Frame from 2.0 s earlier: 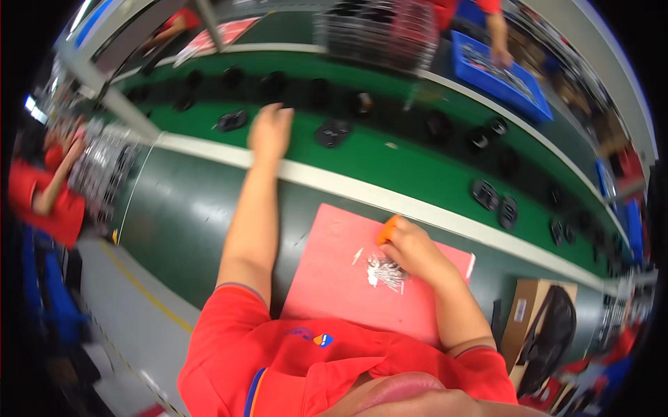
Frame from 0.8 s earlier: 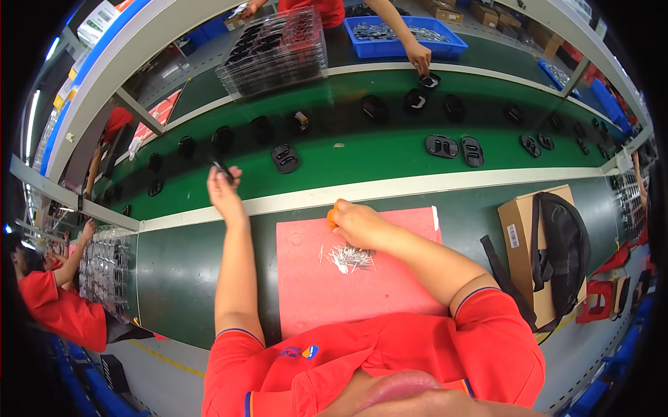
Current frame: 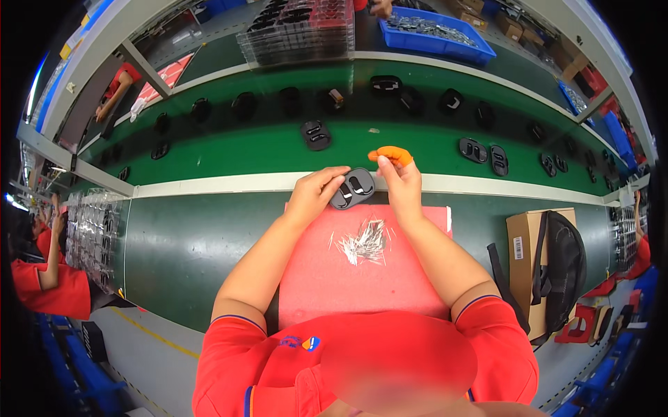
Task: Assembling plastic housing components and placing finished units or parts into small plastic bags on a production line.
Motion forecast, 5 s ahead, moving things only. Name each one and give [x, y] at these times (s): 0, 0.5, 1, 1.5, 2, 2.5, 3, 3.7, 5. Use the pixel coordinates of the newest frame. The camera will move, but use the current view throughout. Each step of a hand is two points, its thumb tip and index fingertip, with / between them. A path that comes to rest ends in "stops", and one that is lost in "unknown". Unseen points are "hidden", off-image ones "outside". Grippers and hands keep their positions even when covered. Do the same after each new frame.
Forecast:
black oval plastic housing: [353, 189] [349, 194] [340, 198] [260, 138] [251, 138] stops
left hand: [342, 179]/[346, 168] [341, 180]/[342, 171] [330, 185]/[332, 174] [248, 140]/[244, 130] [289, 144]/[288, 131] [335, 175]/[346, 174] [328, 174]/[340, 175] [311, 179]/[323, 178] [199, 123]/[195, 115]
right hand: [379, 158]/[378, 146] [356, 170]/[356, 161] [340, 177]/[339, 168] [338, 197]/[335, 187] [330, 224]/[330, 221] [330, 239]/[320, 230] [319, 243]/[315, 235] [305, 239]/[300, 227] [278, 203]/[270, 192]

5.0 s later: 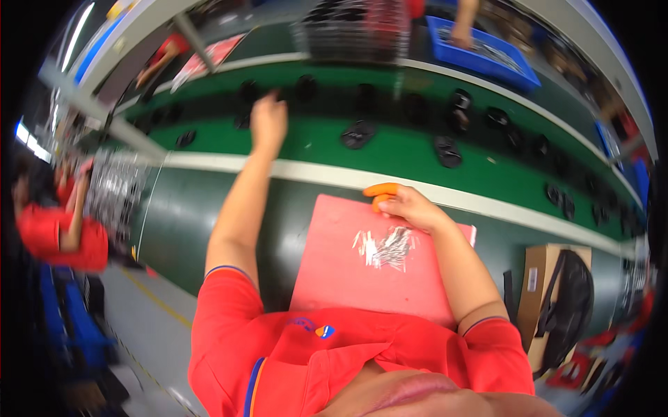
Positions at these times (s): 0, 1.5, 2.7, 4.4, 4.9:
black oval plastic housing: [243, 121] [389, 194] [383, 151] stops
black oval plastic housing: [186, 139] [186, 139] [186, 139] [369, 160] [381, 192]
left hand: [281, 102]/[276, 92] [387, 177]/[387, 169] [298, 125]/[290, 117] [349, 147]/[351, 139] [374, 174]/[377, 165]
right hand: [380, 208]/[368, 194] [397, 170]/[397, 161] [376, 219]/[378, 207] [412, 151]/[411, 142] [388, 167]/[387, 157]

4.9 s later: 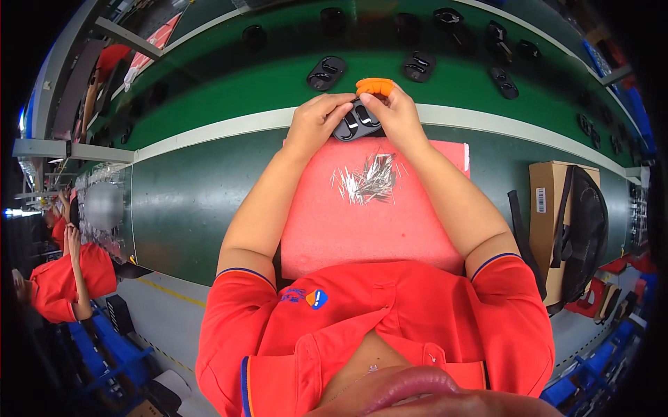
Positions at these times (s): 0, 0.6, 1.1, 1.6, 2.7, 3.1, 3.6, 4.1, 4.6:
black oval plastic housing: [358, 121] [357, 117] [261, 72] [305, 58] stops
left hand: [349, 106]/[351, 96] [346, 104]/[347, 94] [253, 70]/[246, 60] [319, 12]/outside [150, 259]/[212, 195] [138, 272]/[208, 232] [151, 316]/[228, 332] [351, 56]/[377, 60] [322, 84]/[339, 89]
right hand: [363, 96]/[360, 85] [364, 89]/[360, 80] [358, 99]/[349, 91] [354, 104]/[346, 98] [362, 152]/[365, 143] [358, 150]/[358, 145] [352, 140]/[344, 133] [348, 132]/[341, 127] [346, 139]/[340, 133]

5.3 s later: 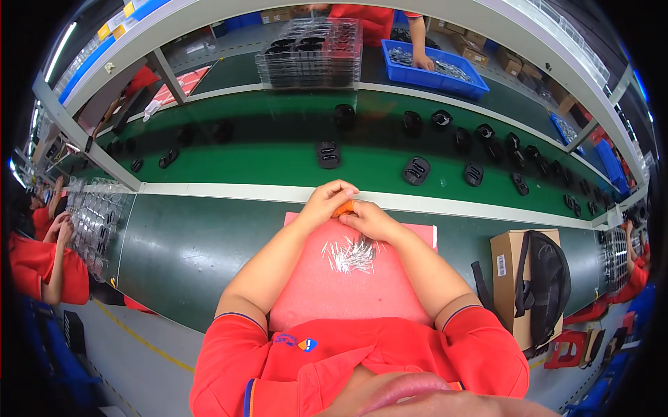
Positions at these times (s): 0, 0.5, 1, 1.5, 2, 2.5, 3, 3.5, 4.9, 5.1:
left hand: [350, 191]/[355, 193] [352, 194]/[359, 193] [343, 184]/[353, 181] [347, 200]/[350, 195] [342, 202]/[348, 190] [333, 199]/[340, 190] [330, 197]/[335, 190] [321, 189]/[328, 181] [312, 188]/[317, 179] [307, 184]/[313, 174]
right hand: [342, 220]/[338, 215] [342, 221]/[339, 212] [346, 203]/[342, 193] [338, 214]/[333, 203] [332, 210]/[328, 198] [330, 210]/[329, 201] [325, 210]/[322, 201] [321, 212]/[322, 205] [309, 208]/[309, 197] [307, 209]/[310, 201]

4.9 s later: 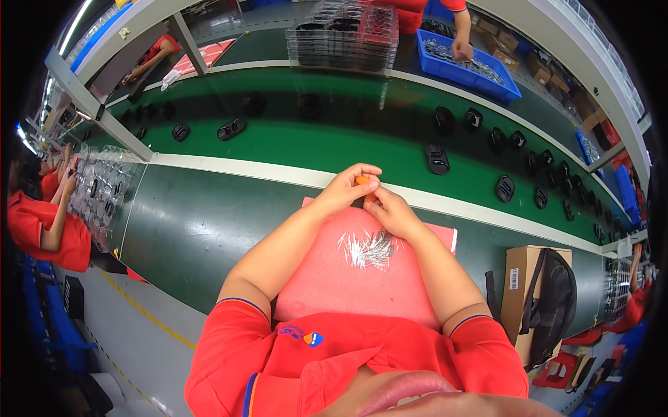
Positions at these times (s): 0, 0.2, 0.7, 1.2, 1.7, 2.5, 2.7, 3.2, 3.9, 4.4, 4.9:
black oval plastic housing: [231, 129] [231, 129] [231, 129] [238, 128] [300, 152] [341, 193] [344, 192] [345, 193] [346, 179] [301, 140] [325, 140]
left hand: [375, 185]/[379, 175] [371, 180]/[375, 169] [317, 146]/[314, 134] [246, 134]/[243, 132] [318, 148]/[316, 147] [346, 181]/[348, 174] [345, 181]/[347, 174] [346, 180]/[347, 173] [338, 171]/[341, 164] [291, 138]/[285, 127] [289, 139]/[285, 126]
right hand: [367, 206]/[367, 193] [365, 206]/[367, 198] [364, 199]/[359, 180] [356, 187]/[353, 171] [382, 157]/[380, 148] [364, 171]/[364, 161] [363, 171]/[362, 164] [362, 171]/[361, 163] [376, 161]/[377, 152] [367, 216]/[361, 210] [343, 216]/[347, 208]

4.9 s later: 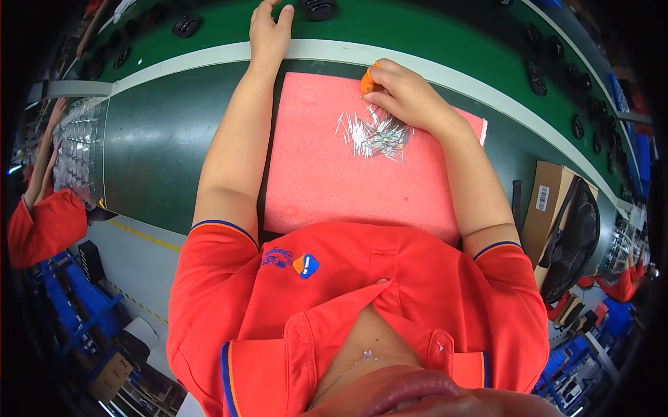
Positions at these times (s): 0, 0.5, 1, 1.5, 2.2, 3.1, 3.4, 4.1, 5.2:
black oval plastic housing: [187, 26] [187, 26] [187, 26] [344, 14] [406, 70] [394, 70] [391, 73] outside outside
left hand: [287, 9]/outside [291, 9]/outside [199, 15]/[178, 18] [320, 7]/outside [376, 52]/[378, 43] [380, 52]/[377, 46] [381, 57]/[376, 49] outside [251, 5]/outside
right hand: [370, 97]/[374, 87] [371, 80]/[376, 69] [384, 60]/[374, 45] [407, 38]/[405, 22] [395, 44]/[395, 39] [394, 43]/[389, 38] [389, 48]/[387, 40] [375, 90]/[374, 82] [354, 87]/[359, 81]

